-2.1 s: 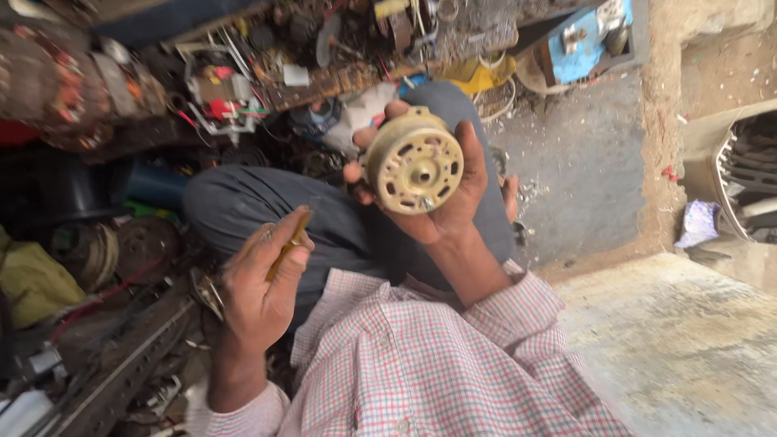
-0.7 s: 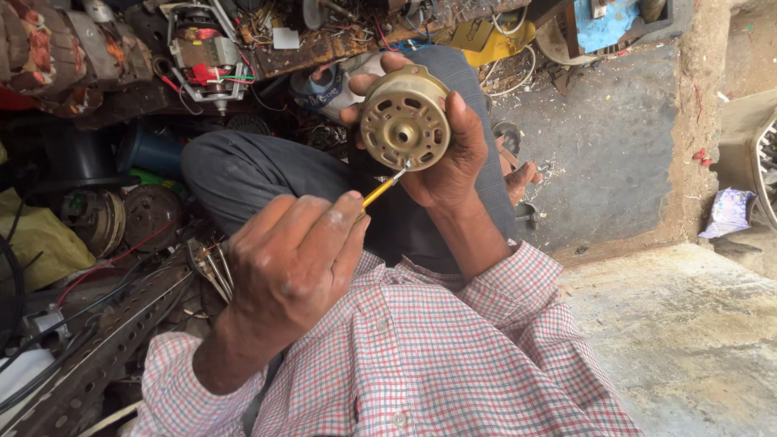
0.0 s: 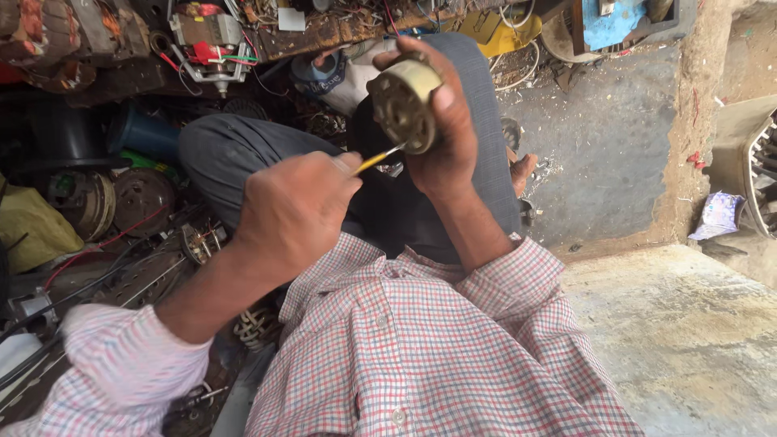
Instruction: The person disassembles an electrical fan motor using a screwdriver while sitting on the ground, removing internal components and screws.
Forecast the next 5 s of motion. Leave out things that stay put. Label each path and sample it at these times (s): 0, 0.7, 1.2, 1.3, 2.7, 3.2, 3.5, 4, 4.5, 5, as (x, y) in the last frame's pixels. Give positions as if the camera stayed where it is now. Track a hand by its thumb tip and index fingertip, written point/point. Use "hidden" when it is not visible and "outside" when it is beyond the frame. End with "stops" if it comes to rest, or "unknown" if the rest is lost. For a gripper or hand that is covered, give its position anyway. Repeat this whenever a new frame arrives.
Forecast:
round brass-colored fan motor: (407, 106) (437, 92) (438, 86) (436, 84) (449, 79) (449, 84) (452, 84) (431, 87) (429, 97) (437, 116)
yellow screwdriver: (362, 166) (370, 157) (387, 140) (405, 128) (403, 129) (397, 132) (397, 136) (395, 171) (364, 150) (403, 137)
left hand: (355, 176)/(356, 166) (378, 164)/(379, 129) (387, 144)/(389, 143) (385, 138)/(368, 145) (410, 140)/(388, 119) (405, 137)/(405, 127) (414, 151)/(411, 123) (396, 154)/(385, 132) (349, 168)/(352, 140) (429, 164)/(399, 56)
right hand: (444, 96)/(408, 45) (485, 85)/(434, 41) (492, 77)/(438, 47) (488, 73)/(439, 44) (514, 65)/(443, 44) (508, 67)/(449, 36) (511, 66)/(451, 37) (501, 66)/(428, 36) (483, 82)/(420, 33) (509, 85)/(415, 46)

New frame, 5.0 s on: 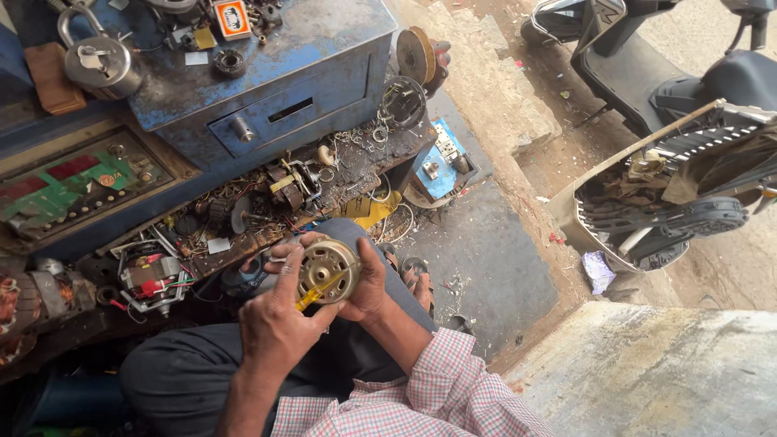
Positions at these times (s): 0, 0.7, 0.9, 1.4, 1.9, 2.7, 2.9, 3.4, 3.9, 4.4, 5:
yellow screwdriver: (314, 293) (283, 318) (296, 308) (295, 297) (303, 303) (298, 303) (296, 305) (298, 304) (304, 296) (299, 305) (304, 304)
left hand: (341, 305)/(296, 242) (285, 325)/(278, 305) (289, 324)/(286, 304) (287, 318)/(282, 300) (303, 316)/(292, 307) (295, 309)/(287, 292) (297, 317)/(291, 293) (294, 310)/(282, 303) (293, 315)/(290, 301) (292, 318)/(289, 300) (297, 315)/(297, 301)
right hand: (365, 239)/(301, 235) (366, 229)/(310, 214) (362, 230)/(307, 215) (370, 229)/(311, 209) (367, 234)/(309, 213) (348, 238)/(300, 217) (351, 234)/(305, 216) (334, 247)/(297, 222) (334, 246)/(301, 217) (338, 248)/(300, 222) (337, 251)/(307, 221)

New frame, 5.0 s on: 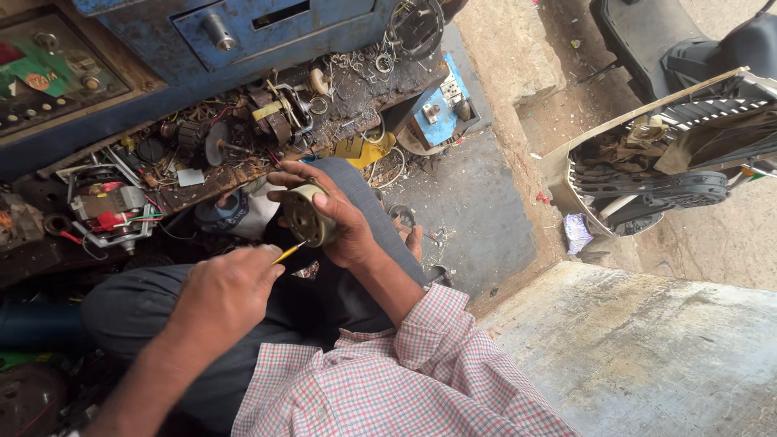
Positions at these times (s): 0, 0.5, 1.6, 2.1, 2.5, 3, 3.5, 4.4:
yellow screwdriver: (284, 254) (285, 249) (296, 245) (299, 240) (295, 242) (297, 246) (295, 242) hidden
left hand: (276, 265)/(276, 250) (283, 264)/(269, 255) (292, 251)/(274, 249) (291, 253)/(275, 245) (288, 246)/(272, 245) (295, 256)/(269, 251) (292, 246)/(271, 248) (325, 241)/(314, 228)
right hand: (323, 199)/(287, 162) (327, 194)/(289, 158) (340, 185)/(290, 157) (342, 185)/(292, 158) (343, 187)/(290, 159) (343, 187)/(291, 160) (346, 183)/(292, 159) (364, 181)/(294, 156)

